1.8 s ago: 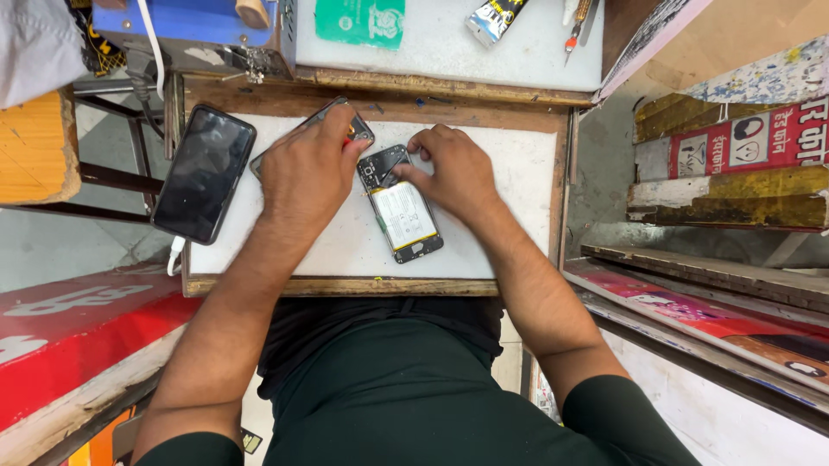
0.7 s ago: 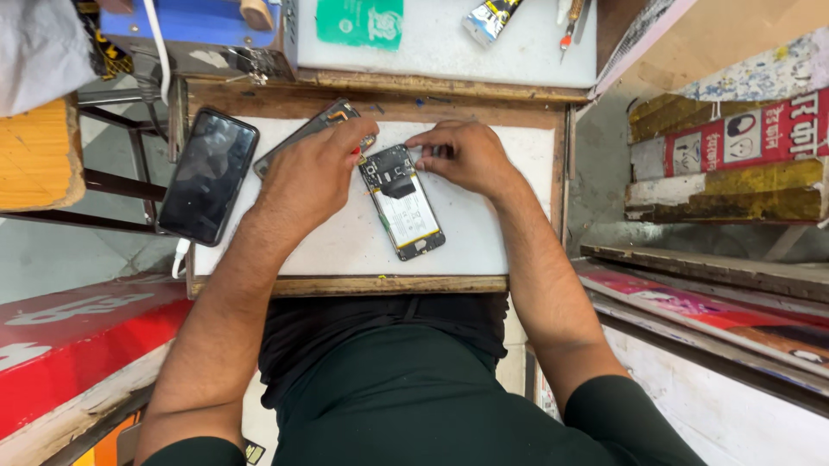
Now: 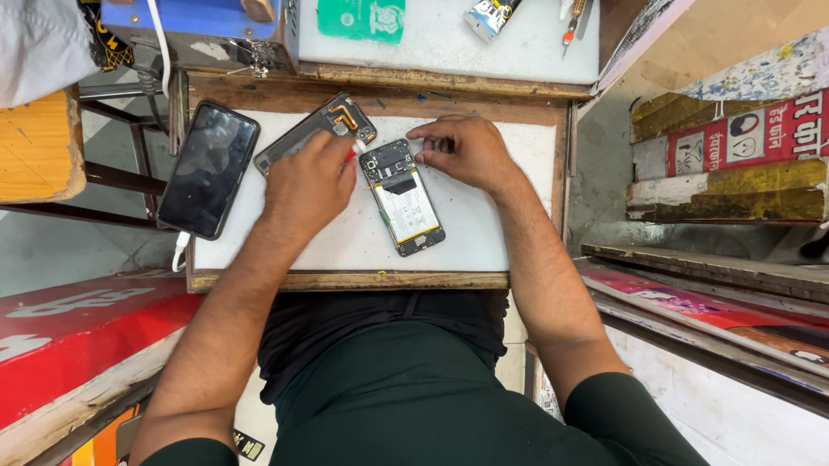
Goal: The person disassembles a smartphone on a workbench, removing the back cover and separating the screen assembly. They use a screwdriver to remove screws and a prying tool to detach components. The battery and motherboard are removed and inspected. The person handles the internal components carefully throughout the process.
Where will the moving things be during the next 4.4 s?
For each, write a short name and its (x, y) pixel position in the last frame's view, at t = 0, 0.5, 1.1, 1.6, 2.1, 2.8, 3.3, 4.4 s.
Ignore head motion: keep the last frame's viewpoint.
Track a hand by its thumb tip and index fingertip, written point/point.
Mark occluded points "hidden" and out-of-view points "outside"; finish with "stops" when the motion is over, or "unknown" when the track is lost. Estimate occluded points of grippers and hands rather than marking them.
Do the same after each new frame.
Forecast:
red precision screwdriver with white cap: (351, 154) (367, 151) (299, 129) (353, 156) (373, 170) (374, 168) (368, 171) (372, 175)
left hand: (348, 162)/(347, 137) (355, 161)/(354, 148) (314, 136)/(313, 114) (367, 160)/(359, 125) (387, 179)/(374, 153) (378, 176)/(368, 160) (378, 177)/(370, 154) (375, 177)/(372, 153)
right hand: (416, 161)/(410, 136) (417, 159)/(410, 136) (415, 159)/(410, 137) (414, 163)/(409, 137) (415, 162)/(410, 137) (414, 164)/(407, 137) (414, 195)/(398, 158) (417, 186)/(399, 160)

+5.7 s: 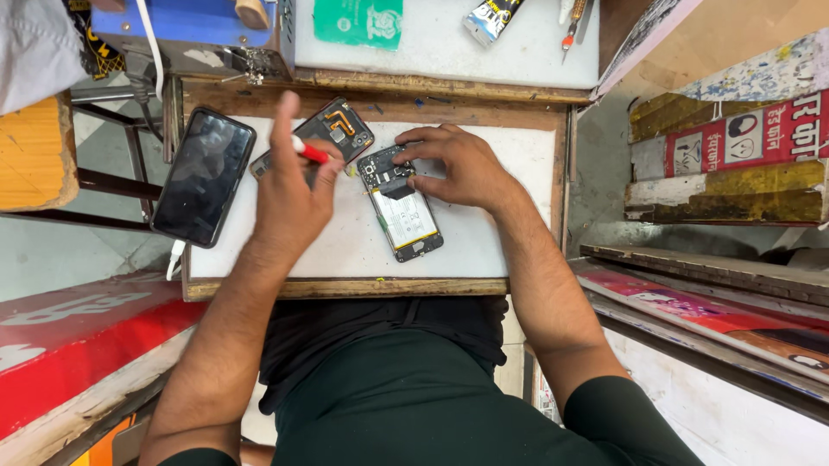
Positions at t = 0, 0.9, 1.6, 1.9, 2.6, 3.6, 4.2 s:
red precision screwdriver with white cap: (317, 155) (195, 128) (215, 165) (336, 181) (388, 166) hidden hidden
left hand: (337, 162)/(289, 102) (216, 138)/(220, 136) (242, 186)/(200, 158) (333, 183)/(329, 166) (395, 172)/(394, 144) (411, 182)/(413, 160) (397, 173)/(405, 146)

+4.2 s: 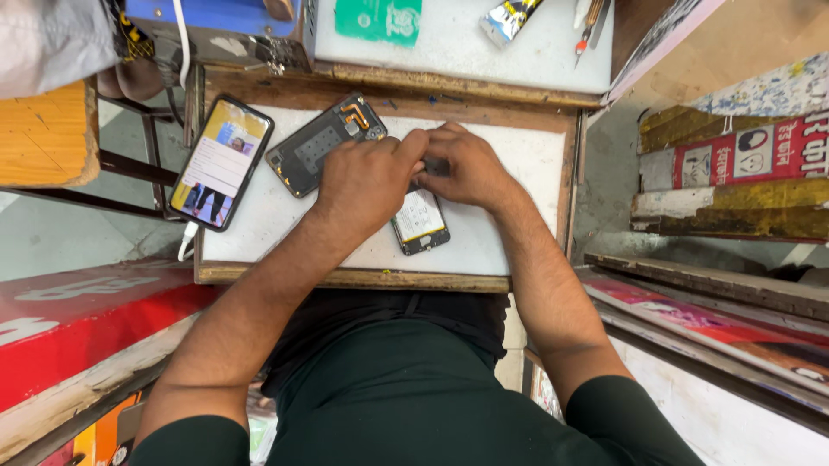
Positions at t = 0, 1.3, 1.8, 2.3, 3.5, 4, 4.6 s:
red precision screwdriver with white cap: hidden (384, 152) (383, 155) (311, 130) (370, 134) (397, 127) (415, 149)
left hand: (408, 168)/(417, 141) (398, 157)/(386, 120) (399, 163)/(385, 125) (318, 138)/(300, 103) (382, 137)/(365, 90) (408, 134)/(394, 89) (423, 142)/(430, 110)
right hand: (420, 183)/(411, 156) (422, 176)/(407, 157) (415, 178)/(407, 156) (419, 159)/(408, 147) (426, 146)/(414, 131) (428, 145)/(416, 122) (433, 146)/(422, 112)

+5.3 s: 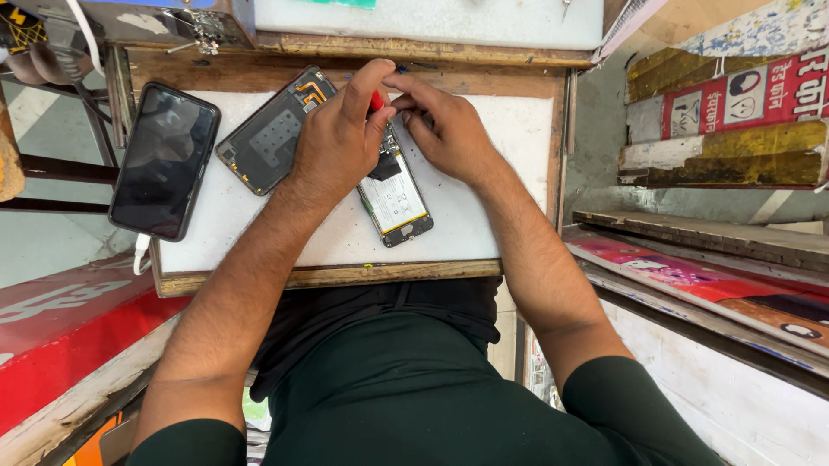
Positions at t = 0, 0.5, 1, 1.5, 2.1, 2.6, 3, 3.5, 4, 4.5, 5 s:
red precision screwdriver with white cap: (378, 105) (383, 112) (388, 111) (393, 111) (381, 107) (370, 103) (362, 100) (202, 144) (236, 161) (375, 132) (375, 133)
left hand: (395, 110)/(383, 60) (399, 115)/(377, 87) (407, 109)/(392, 83) (406, 104)/(399, 79) (400, 103)/(389, 75) (400, 102)/(388, 73) (387, 98)/(360, 66) (218, 134)/(168, 120) (254, 162)/(199, 133) (386, 141)/(369, 98) (387, 140)/(373, 99)
right hand: (408, 119)/(393, 76) (407, 119)/(393, 75) (404, 128)/(393, 96) (402, 128)/(394, 104) (401, 128)/(392, 98) (402, 128)/(391, 101) (394, 128)/(394, 113) (359, 138)/(358, 130) (377, 104)/(367, 89) (413, 107)/(404, 93) (411, 108)/(402, 96)

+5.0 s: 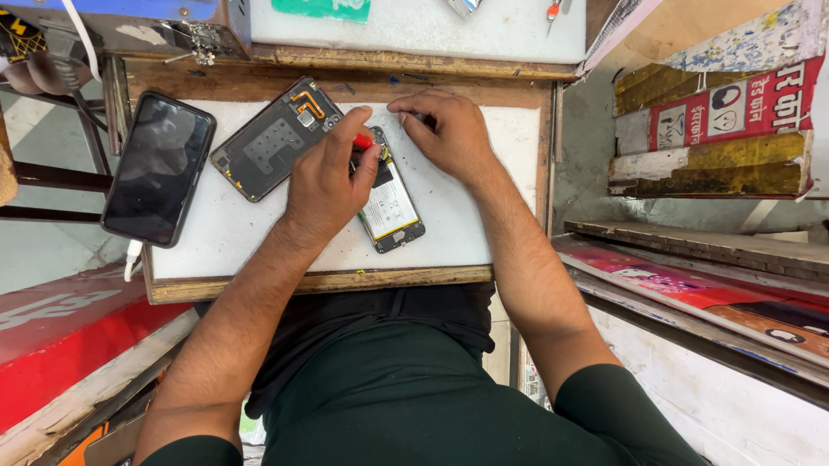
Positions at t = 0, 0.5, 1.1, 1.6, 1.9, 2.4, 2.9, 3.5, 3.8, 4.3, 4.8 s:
red precision screwdriver with white cap: (367, 142) hidden hidden (391, 150) (389, 152) hidden hidden (385, 136) (352, 129) (362, 180) (303, 160)
black motherboard cover plate: (373, 155) (373, 155) (373, 155) (373, 155) (373, 155) (373, 155) (373, 155) (373, 155) (373, 155) (370, 151) (316, 127)
left hand: (379, 149)/(365, 109) (396, 153)/(415, 122) (403, 152)/(396, 119) (396, 143)/(404, 116) (401, 147)/(400, 112) (398, 149)/(400, 115) (397, 145)/(407, 109) (398, 145)/(392, 91) (361, 133)/(332, 68) (371, 192)/(363, 163) (318, 137)/(308, 132)

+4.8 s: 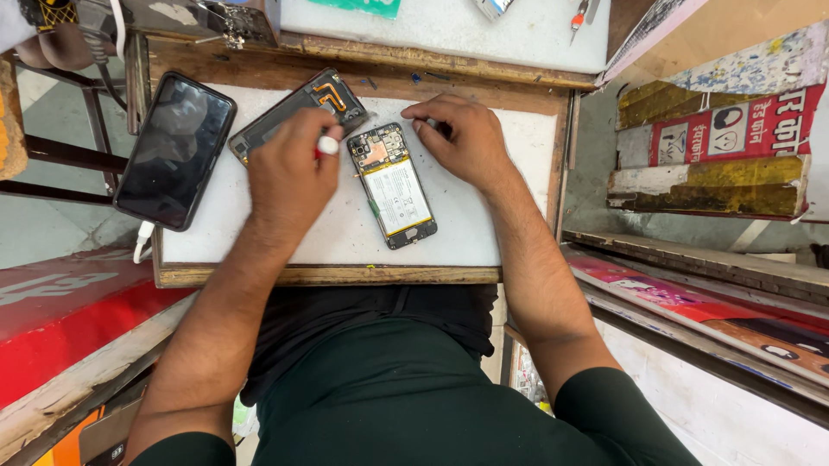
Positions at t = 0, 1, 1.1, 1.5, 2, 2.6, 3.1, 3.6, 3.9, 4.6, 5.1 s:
red precision screwdriver with white cap: (320, 151) (323, 196) (335, 204) (336, 195) (333, 191) (334, 191) (334, 190) (335, 189) (334, 190) (266, 193) (258, 233)
black motherboard cover plate: (334, 119) (299, 129) stops
left hand: (336, 129)/(327, 124) (333, 196)/(325, 170) (337, 205)/(333, 183) (340, 198)/(337, 184) (338, 194)/(334, 182) (336, 193)/(334, 183) (336, 193)/(334, 181) (338, 193)/(335, 181) (338, 194)/(336, 181) (281, 198)/(266, 175) (360, 207)/(356, 190)
right hand: (416, 128)/(408, 115) (400, 144)/(405, 133) (399, 141)/(406, 131) (401, 126)/(411, 117) (407, 116)/(416, 115) (407, 118)/(416, 117) (411, 111)/(421, 104) (414, 110)/(427, 100) (358, 90)/(369, 87) (402, 177)/(395, 153) (395, 169)/(396, 151)

